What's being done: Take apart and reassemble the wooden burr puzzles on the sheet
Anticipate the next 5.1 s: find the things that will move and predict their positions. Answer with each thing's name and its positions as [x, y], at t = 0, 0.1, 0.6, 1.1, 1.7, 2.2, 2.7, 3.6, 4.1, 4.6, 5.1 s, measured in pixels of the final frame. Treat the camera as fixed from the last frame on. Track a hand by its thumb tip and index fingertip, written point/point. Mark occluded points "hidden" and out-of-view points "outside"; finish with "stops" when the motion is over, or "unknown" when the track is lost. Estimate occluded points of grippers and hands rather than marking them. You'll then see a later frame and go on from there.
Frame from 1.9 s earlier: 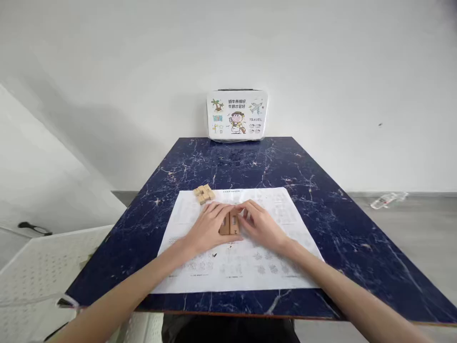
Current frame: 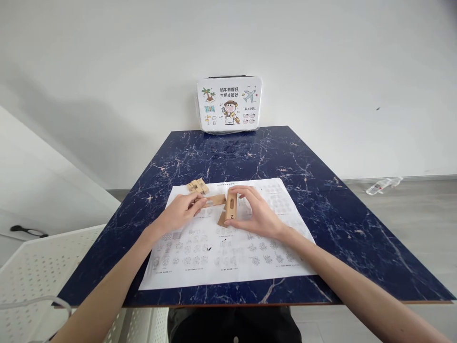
flat wooden puzzle piece with oval slot: [231, 206] [232, 206] [232, 199] [232, 200] [231, 203] [230, 207] [225, 212] [230, 211] [229, 216] [229, 215] [210, 189]
flat notched wooden puzzle piece with black mark: [214, 201] [216, 200] [217, 199] [219, 203] [219, 205] [219, 207] [230, 211] [226, 216] [226, 221] [226, 220] [211, 193]
left hand: [208, 201]/[203, 210] [209, 198]/[204, 212] [210, 197]/[209, 208] [210, 200]/[206, 212] [211, 201]/[205, 213] [211, 205]/[205, 217] [220, 208]/[215, 222] [223, 216]/[228, 227] [226, 215]/[232, 227] [225, 214]/[232, 225] [215, 198]/[218, 200]
right hand: [226, 223]/[228, 195] [226, 222]/[230, 192] [230, 219]/[231, 184] [231, 221]/[231, 184] [228, 225]/[230, 187] [229, 230]/[229, 191] [225, 236]/[225, 197] [238, 228]/[226, 197] [235, 234]/[223, 205] [236, 232]/[223, 203] [226, 226]/[223, 200]

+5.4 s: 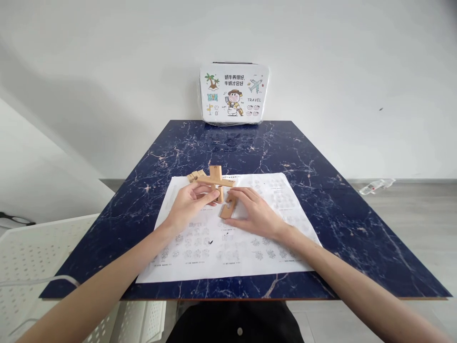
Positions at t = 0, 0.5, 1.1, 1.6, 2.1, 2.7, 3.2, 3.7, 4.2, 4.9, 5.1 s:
flat wooden puzzle piece with oval slot: [216, 181] [219, 184] [221, 188] [229, 195] [232, 197] [237, 192] [237, 192] [229, 186] [254, 176] [280, 172] [281, 172]
flat notched wooden puzzle piece with black mark: [216, 181] [219, 186] [222, 188] [228, 191] [231, 193] [237, 189] [237, 188] [229, 184] [254, 173] [279, 172] [281, 171]
flat brown wooden puzzle piece with side notch: [229, 206] [250, 177] [239, 187] [233, 194] [233, 197] [239, 189] [235, 194] [227, 186] [253, 175] [279, 173] [281, 171]
left hand: [222, 192]/[220, 185] [224, 194]/[219, 180] [226, 198]/[220, 182] [233, 207]/[225, 184] [236, 207]/[228, 186] [241, 208]/[227, 190] [239, 206]/[231, 190] [231, 202]/[227, 187] [209, 184]/[205, 178] [209, 187]/[199, 167] [208, 187]/[201, 168]
right hand: [225, 222]/[224, 194] [251, 181]/[249, 173] [239, 198]/[236, 177] [232, 207]/[232, 181] [230, 213]/[232, 182] [236, 201]/[237, 180] [232, 204]/[235, 182] [243, 191]/[238, 188] [264, 171]/[263, 179] [282, 163]/[285, 167] [280, 165]/[284, 164]

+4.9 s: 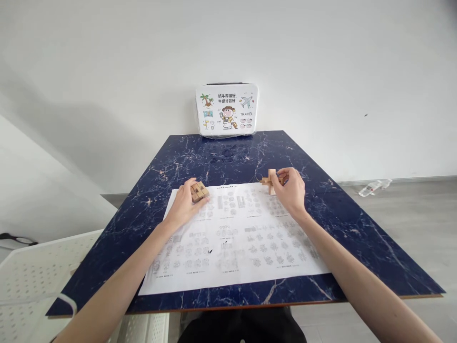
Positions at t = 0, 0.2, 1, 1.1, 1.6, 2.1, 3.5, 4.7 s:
small pale wooden burr puzzle: [199, 191] [201, 192] [220, 210] [221, 208] [224, 205] [225, 211] [229, 212] [214, 197]
left hand: [208, 198]/[198, 180] [208, 198]/[200, 181] [220, 223]/[218, 202] [219, 220]/[218, 197] [225, 219]/[225, 193] [225, 222]/[231, 205] [227, 206]/[238, 210] [211, 192]/[212, 201]
right hand: [275, 172]/[278, 176] [273, 174]/[277, 173] [230, 221]/[228, 203] [231, 219]/[231, 202] [233, 219]/[231, 195] [233, 227]/[227, 196] [227, 223]/[226, 199] [228, 220]/[227, 212]

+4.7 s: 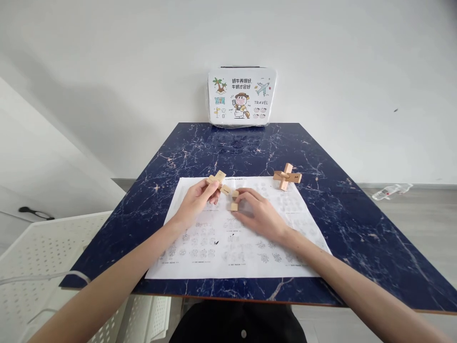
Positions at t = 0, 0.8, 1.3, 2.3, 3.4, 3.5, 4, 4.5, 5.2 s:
small pale wooden burr puzzle: [223, 187] [231, 201] [233, 207] [237, 211] [245, 184] [254, 181] [264, 176] stops
left hand: [219, 181]/[220, 190] [230, 197]/[230, 193] [235, 204]/[239, 199] [245, 233]/[245, 201] [233, 199]/[227, 176] [227, 192]/[224, 179] [230, 210]/[230, 212] [227, 209]/[228, 210] [217, 193]/[218, 193]
right hand: [235, 211]/[235, 204] [239, 210]/[237, 197] [240, 220]/[235, 211] [236, 218]/[231, 205] [251, 184]/[249, 199] [257, 182]/[256, 191] [234, 208]/[240, 219] [234, 209]/[237, 217] [235, 214]/[237, 221]

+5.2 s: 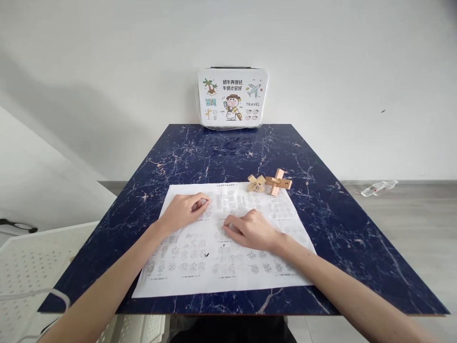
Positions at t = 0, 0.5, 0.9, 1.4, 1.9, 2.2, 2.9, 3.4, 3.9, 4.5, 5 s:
flat wooden puzzle piece with oval slot: [278, 182] [278, 182] [278, 182] [278, 182] [278, 182] [278, 182] [278, 182] [276, 181] [277, 176] [248, 185] [224, 212]
flat notched wooden puzzle piece with black mark: [278, 182] [278, 182] [278, 182] [278, 182] [278, 182] [278, 182] [278, 182] [276, 181] [277, 176] [246, 182] [225, 218]
flat brown wooden puzzle piece with side notch: [277, 182] [277, 182] [277, 182] [277, 182] [277, 182] [277, 182] [277, 182] [276, 181] [276, 177] [246, 184] [223, 211]
left hand: [208, 203]/[209, 203] [209, 201]/[209, 201] [210, 203]/[210, 203] [209, 203]/[209, 204] [208, 205]/[210, 205] [208, 205]/[209, 206] [207, 206]/[210, 206] [208, 206]/[210, 207] [208, 207]/[209, 209] [208, 204]/[209, 206] [223, 240]/[221, 192]
right hand: [226, 226]/[228, 231] [227, 224]/[230, 231] [227, 224]/[229, 230] [231, 213]/[234, 221] [240, 194]/[241, 206] [243, 192]/[255, 209] [250, 193]/[263, 206] [287, 170]/[290, 173] [280, 169]/[281, 174] [251, 191]/[241, 188] [235, 218]/[222, 205]

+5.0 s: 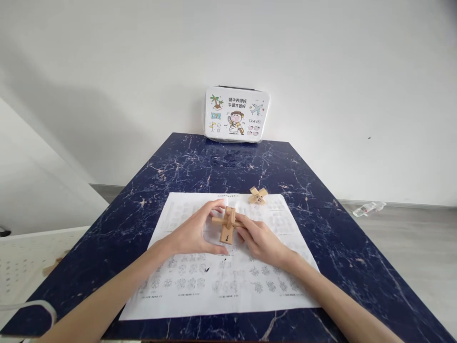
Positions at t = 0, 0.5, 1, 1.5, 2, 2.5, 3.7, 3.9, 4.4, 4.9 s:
flat wooden puzzle piece with oval slot: [227, 222] [226, 225] [227, 223] [231, 231] [214, 207] [225, 217] [230, 215] [232, 213] [255, 193] [246, 224]
flat notched wooden puzzle piece with black mark: [228, 229] [226, 231] [228, 233] [231, 238] [216, 214] [225, 226] [222, 229] [224, 231] [221, 237] [211, 231]
flat brown wooden puzzle piece with side notch: [228, 220] [227, 224] [230, 220] [237, 232] [243, 213] [231, 238] stops
left hand: [226, 253]/[226, 201] [230, 251]/[229, 210] [231, 255]/[229, 214] [233, 260]/[234, 216] [222, 232]/[214, 195] [228, 246]/[224, 205] [229, 220]/[236, 226] [230, 220]/[234, 230] [229, 229]/[225, 241] [222, 217]/[210, 231]
right hand: [240, 229]/[226, 215] [238, 229]/[232, 224] [239, 227]/[234, 226] [238, 238]/[231, 209] [247, 221]/[243, 205] [240, 225]/[235, 216] [241, 223]/[242, 229] [242, 222]/[245, 232] [259, 206]/[263, 213] [252, 207]/[262, 221]

